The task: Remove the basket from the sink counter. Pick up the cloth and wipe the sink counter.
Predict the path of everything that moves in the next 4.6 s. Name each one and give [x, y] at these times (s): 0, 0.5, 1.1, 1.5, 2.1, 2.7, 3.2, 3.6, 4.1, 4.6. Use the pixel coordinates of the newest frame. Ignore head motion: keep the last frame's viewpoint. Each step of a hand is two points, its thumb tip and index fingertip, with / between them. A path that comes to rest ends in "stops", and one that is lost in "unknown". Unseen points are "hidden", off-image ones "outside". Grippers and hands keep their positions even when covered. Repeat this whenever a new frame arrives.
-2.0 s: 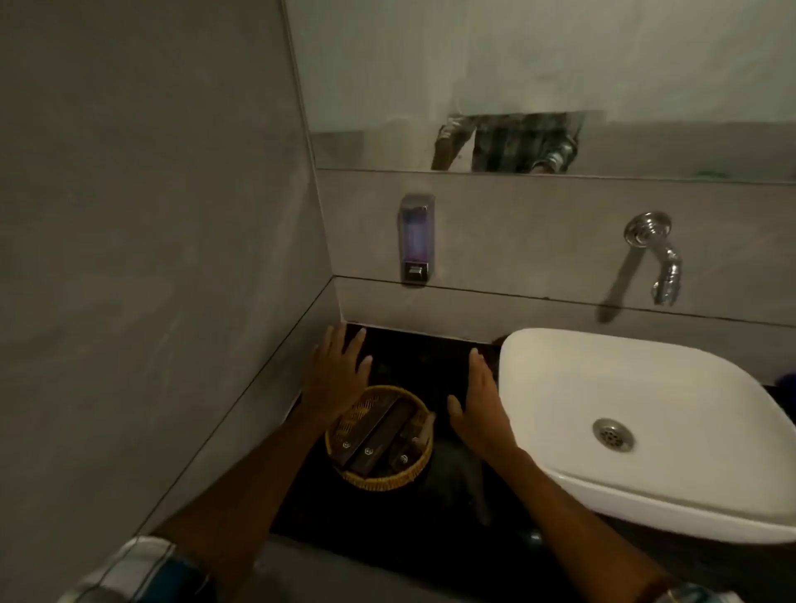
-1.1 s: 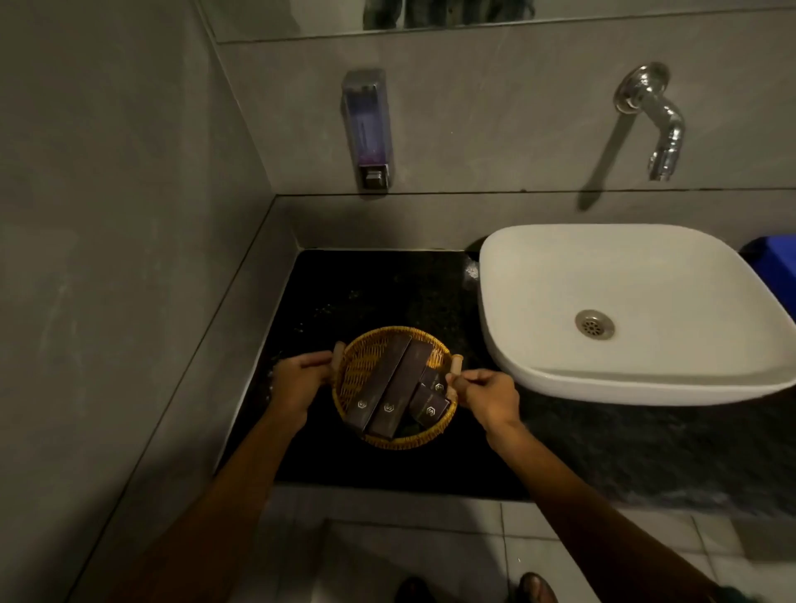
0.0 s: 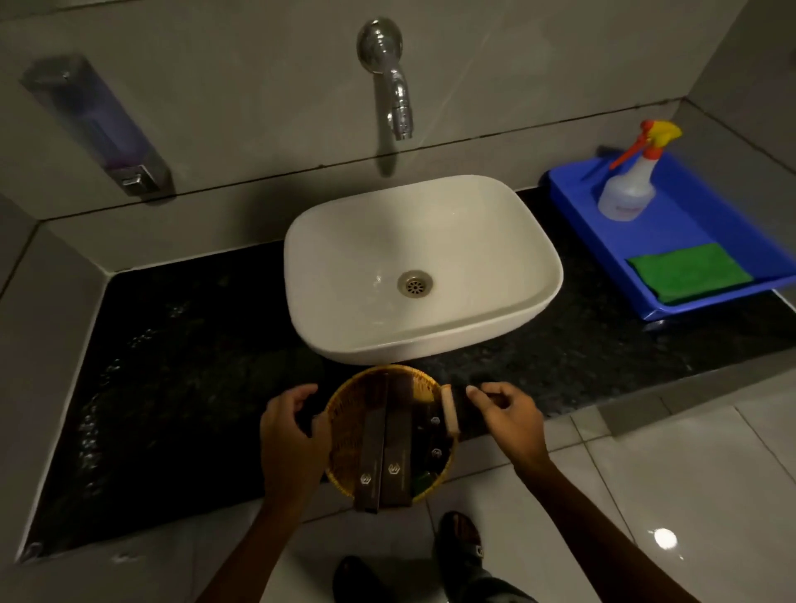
round wicker basket with toiletries: [388, 436] [413, 415] stops
green cloth: [690, 272] [690, 272] [675, 281] [722, 244] [426, 270] [248, 400] [267, 335] [200, 307] [248, 370] [201, 290]
left hand: [324, 416]/[315, 390] [629, 275]/[633, 267] [657, 272]/[646, 255] [682, 225]/[671, 219] [351, 268]/[344, 266] [214, 443]/[207, 437] [189, 441]/[170, 413] [190, 438]/[170, 410] [186, 440]/[161, 412] [187, 435]/[160, 407]
right hand: [469, 389]/[476, 389] [695, 278]/[688, 270] [694, 278]/[671, 248] [743, 252]/[738, 234] [458, 263]/[463, 220] [220, 365]/[220, 334] [238, 340]/[250, 316] [171, 320]/[164, 299] [226, 383]/[233, 352] [175, 306]/[172, 284]

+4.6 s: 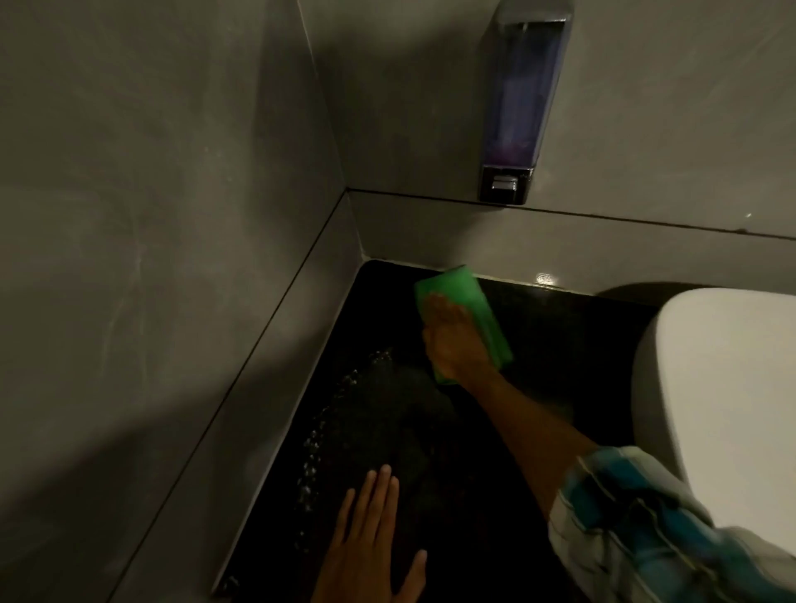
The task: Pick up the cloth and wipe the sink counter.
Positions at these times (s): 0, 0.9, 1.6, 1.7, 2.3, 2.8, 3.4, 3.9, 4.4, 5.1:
green cloth: [463, 323] [512, 575] [442, 339] [432, 345] [452, 491] [449, 440] [323, 443] [358, 544] [327, 465] [473, 443]
left hand: [426, 544]/[394, 471] [409, 545]/[386, 484] [409, 546]/[385, 479] [409, 546]/[385, 479] [390, 500]/[373, 452] [492, 448]/[466, 397] [332, 464]/[318, 416] [395, 566]/[394, 491] [344, 488]/[341, 430] [508, 465]/[486, 412]
right hand: [428, 330]/[430, 300] [481, 592]/[495, 521] [408, 348]/[413, 319] [397, 368]/[398, 339] [503, 467]/[500, 422] [544, 463]/[550, 432] [542, 463]/[549, 427] [540, 465]/[552, 430] [540, 462]/[548, 428] [574, 482]/[563, 437]

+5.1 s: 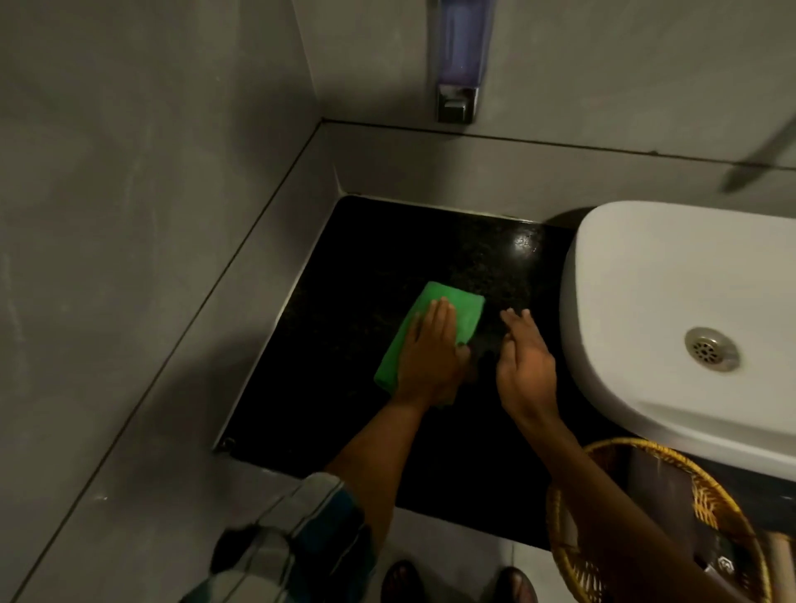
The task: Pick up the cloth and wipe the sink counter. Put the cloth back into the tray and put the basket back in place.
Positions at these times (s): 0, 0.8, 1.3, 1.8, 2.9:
round wicker basket with toiletries: [662, 522] [662, 522] [662, 522] hidden [642, 545]
green cloth: [432, 336] [476, 329] outside outside hidden
left hand: [458, 348]/[443, 311] [474, 331]/[483, 297] outside outside [580, 498]/[560, 493]
right hand: [505, 345]/[500, 318] [501, 339]/[510, 329] outside outside [769, 562]/[789, 573]

